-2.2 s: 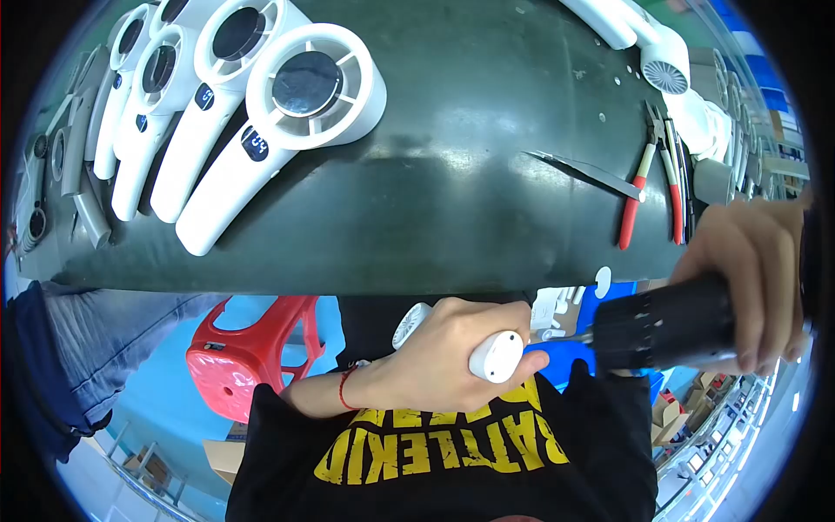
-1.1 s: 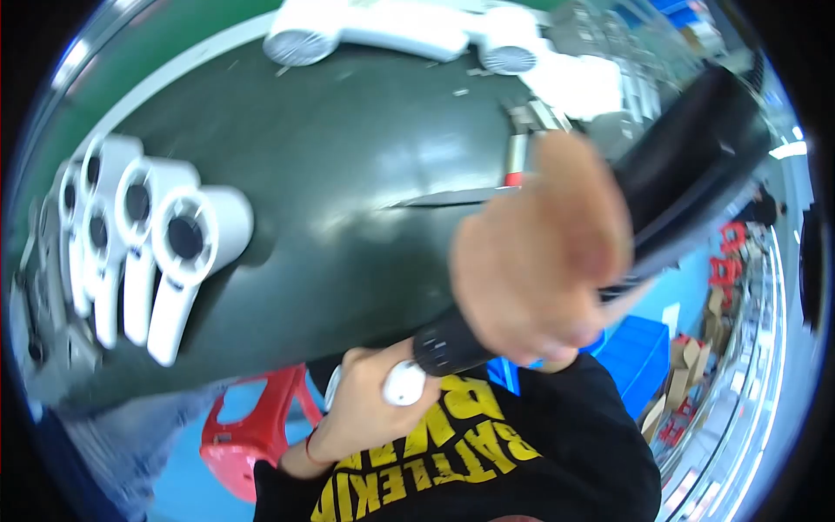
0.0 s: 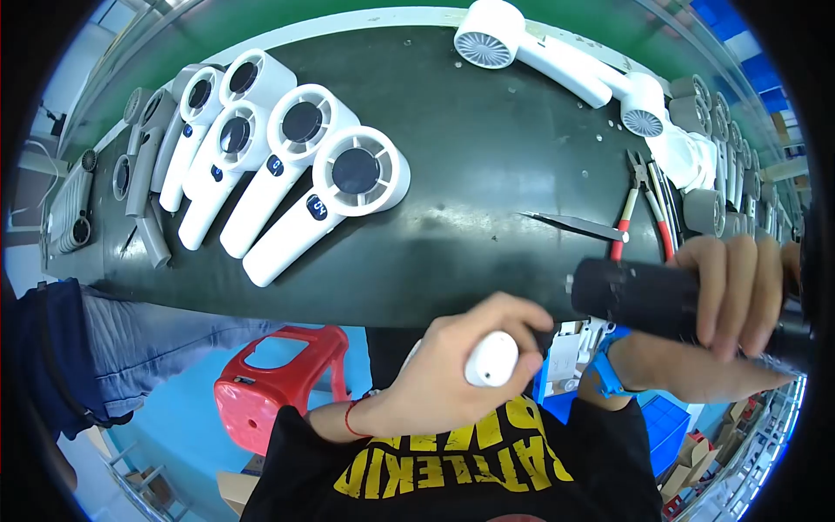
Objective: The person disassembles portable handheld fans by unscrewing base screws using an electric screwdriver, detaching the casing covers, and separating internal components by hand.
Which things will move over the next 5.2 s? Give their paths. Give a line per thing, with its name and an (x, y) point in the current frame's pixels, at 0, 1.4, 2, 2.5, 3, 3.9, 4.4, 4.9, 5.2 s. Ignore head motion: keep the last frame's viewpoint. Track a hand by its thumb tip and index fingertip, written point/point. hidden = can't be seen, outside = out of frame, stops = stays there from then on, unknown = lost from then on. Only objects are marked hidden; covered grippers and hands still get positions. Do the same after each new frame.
black electric screwdriver: (691, 303) (668, 266) (648, 119) (576, 151) stops
white handheld fan body: (483, 361) (474, 349) (479, 373) (456, 352) (529, 370) (453, 384) (437, 384) (407, 360) (410, 342)
white fan handle cover: hidden hidden hidden hidden hidden (501, 373) (486, 382) (470, 360) (472, 344)
white cylindrical fan motor insert: hidden hidden hidden hidden hidden (410, 403) (394, 390) (355, 360) (360, 341)
left hand: (535, 362)/(537, 313) (513, 354)/(506, 253) (532, 390)/(531, 369) (477, 391)/(483, 283) (525, 416)/(541, 360) (322, 392)/(406, 313) (414, 393)/(415, 340) (265, 349)/(373, 306) (287, 335)/(380, 293)

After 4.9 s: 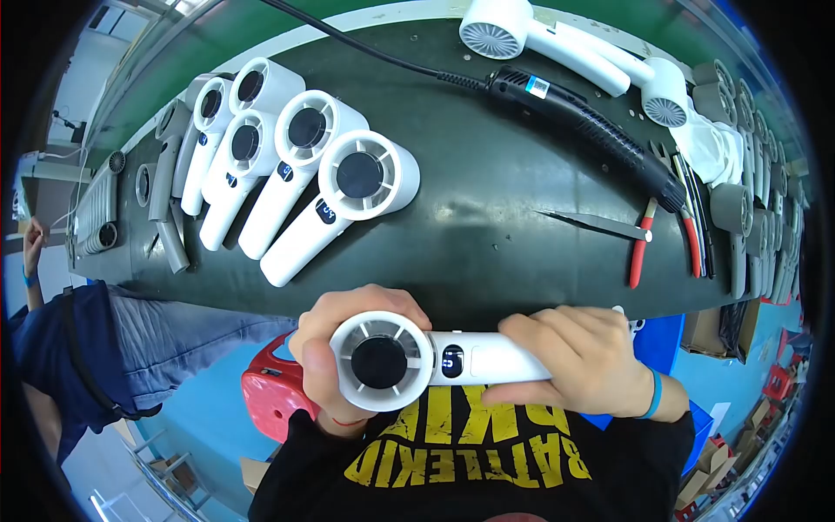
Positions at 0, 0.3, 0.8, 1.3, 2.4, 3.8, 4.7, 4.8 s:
white handheld fan body: (434, 359) (438, 340) (429, 293) (436, 299) (486, 395) (455, 374) (448, 321) (451, 318)
white fan handle cover: (502, 358) (505, 341) (606, 300) (575, 217) (553, 184) stops
white cylindrical fan motor insert: (380, 361) (385, 341) (379, 297) (385, 301) (523, 383) (514, 361) (536, 308) (535, 307)
left hand: (281, 351)/(397, 304) (305, 336)/(405, 291) (343, 267)/(392, 247) (438, 349)/(378, 247) (510, 432)/(513, 363) (477, 415)/(491, 335) (491, 364)/(482, 265) (491, 370)/(487, 269)
right hand: (490, 402)/(514, 329) (490, 384)/(514, 314) (643, 300)/(560, 287) (585, 240)/(592, 194) (535, 426)/(516, 352) (541, 409)/(519, 333) (528, 339)/(546, 264) (529, 338)/(538, 267)

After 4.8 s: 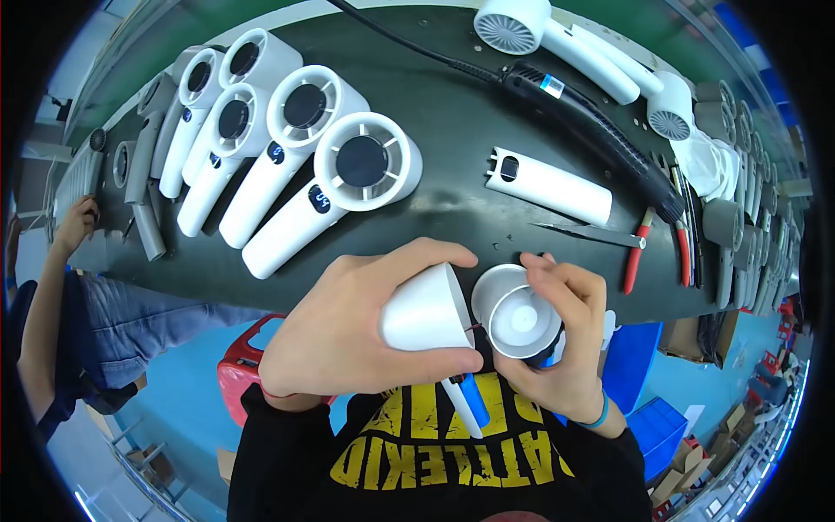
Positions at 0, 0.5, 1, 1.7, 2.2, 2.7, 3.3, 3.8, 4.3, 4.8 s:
white handheld fan body: (431, 321) (455, 327) (455, 350) (457, 352) (469, 357) (471, 356) (468, 354) (465, 350) (459, 348) (458, 347)
white cylindrical fan motor insert: (517, 312) (533, 312) (521, 309) (509, 290) (515, 290) (516, 291) (515, 291) (512, 290) (506, 288) (517, 306)
left hand: (469, 376)/(471, 271) (488, 380)/(497, 271) (482, 404)/(503, 285) (466, 394)/(497, 270) (477, 397)/(501, 274) (475, 396)/(503, 272) (474, 394)/(504, 270) (473, 393)/(501, 267) (469, 388)/(496, 265) (470, 390)/(498, 273)
right hand: (507, 339)/(524, 274) (532, 335)/(527, 284) (534, 352)/(546, 306) (536, 344)/(532, 301) (546, 336)/(540, 300) (538, 345)/(537, 306) (539, 348)/(538, 306) (536, 347)/(538, 308) (529, 340)/(530, 300) (527, 370)/(532, 295)

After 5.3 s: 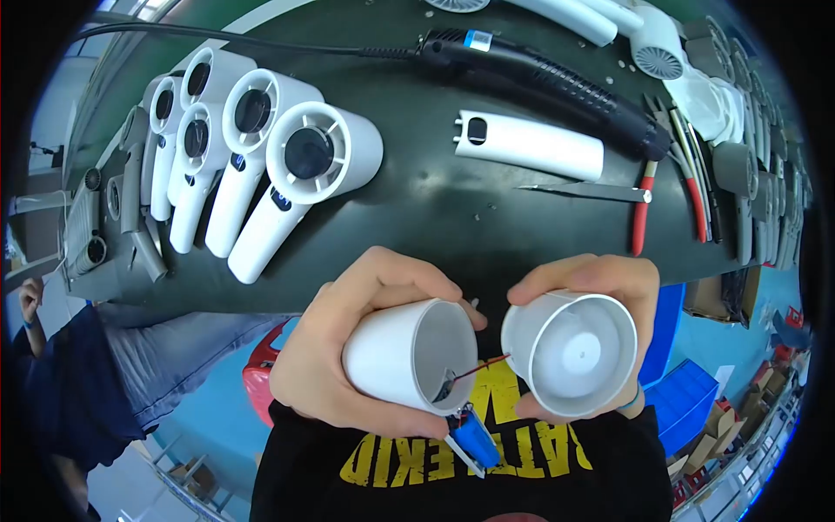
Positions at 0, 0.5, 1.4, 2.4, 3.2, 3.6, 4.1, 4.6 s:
white handheld fan body: (415, 365) (382, 431) (390, 337) (430, 323) (429, 339) (420, 329) (434, 321) (440, 317)
white cylindrical fan motor insert: (570, 352) (484, 385) (512, 315) (525, 322) (523, 342) (520, 325) (523, 316) (523, 311)
left hand: (442, 435)/(452, 291) (442, 438)/(488, 296) (409, 425)/(415, 250) (474, 387)/(480, 259) (464, 431)/(477, 274) (459, 407)/(461, 262) (477, 372)/(460, 243) (487, 382)/(465, 244)
right hand: (520, 417)/(570, 292) (463, 416)/(466, 404) (491, 365)/(515, 241) (496, 376)/(506, 261) (481, 399)/(507, 283) (476, 382)/(499, 262) (477, 413)/(514, 232) (470, 423)/(494, 269)

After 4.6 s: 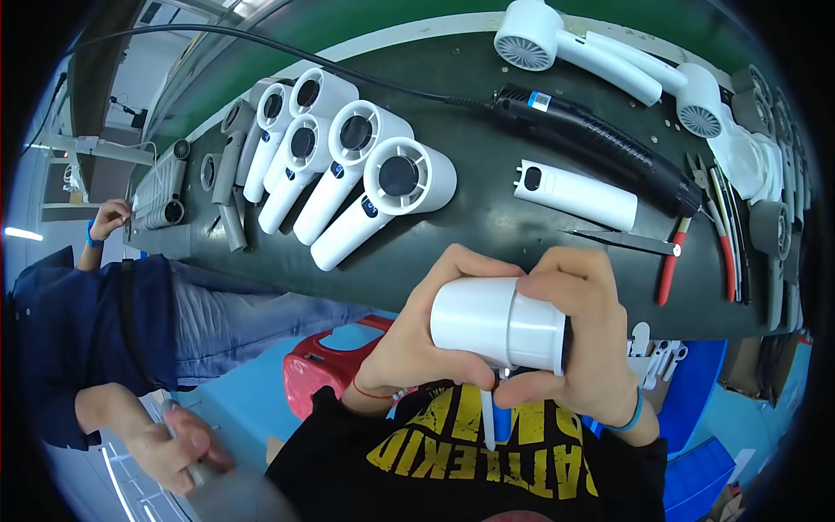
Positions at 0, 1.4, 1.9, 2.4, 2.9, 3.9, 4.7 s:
white handheld fan body: (474, 326) (466, 333) (452, 336) (444, 340) (453, 341) (456, 367) (466, 342)
white cylindrical fan motor insert: (538, 333) (528, 345) (514, 354) (506, 358) (510, 352) (432, 309) (448, 281)
left hand: (498, 385)/(506, 274) (483, 394)/(499, 273) (466, 404)/(488, 278) (452, 404)/(485, 285) (460, 395)/(486, 292) (451, 392)/(439, 257) (462, 359)/(459, 231)
right hand: (477, 419)/(520, 294) (465, 420)/(515, 295) (462, 429)/(495, 302) (453, 419)/(483, 309) (459, 430)/(488, 298) (474, 358)/(481, 330) (483, 335)/(484, 311)

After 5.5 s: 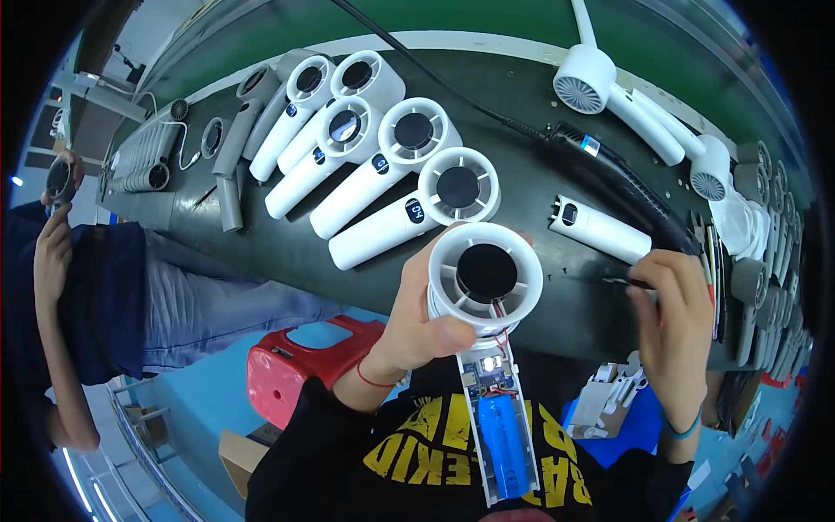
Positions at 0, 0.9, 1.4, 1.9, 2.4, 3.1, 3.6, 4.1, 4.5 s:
white handheld fan body: (483, 346) (489, 373) (463, 361) (480, 377) (486, 383) (502, 388) (512, 401) (520, 423) (510, 425)
white cylindrical fan motor insert: (484, 277) (557, 309) (489, 272) (505, 280) (508, 293) (516, 317) (528, 337) (544, 374) (536, 373)
metal tweezers: (630, 282) (620, 277) (576, 370) (574, 376) (574, 379) (580, 377) (578, 397) (615, 371) (602, 367)
left hand: (467, 338)/(504, 233) (502, 324)/(565, 297) (446, 322)/(508, 245) (431, 349)/(510, 249) (455, 338)/(535, 280) (477, 358)/(544, 265) (515, 402)/(555, 300) (534, 441)/(562, 346) (518, 438)/(559, 348)
right hand: (641, 291)/(645, 275) (556, 384)/(543, 266) (564, 398)/(564, 376) (529, 392)/(522, 388) (531, 400)/(528, 391) (550, 398)/(544, 396) (543, 422)/(540, 406) (559, 442)/(566, 328) (538, 427)/(548, 324)

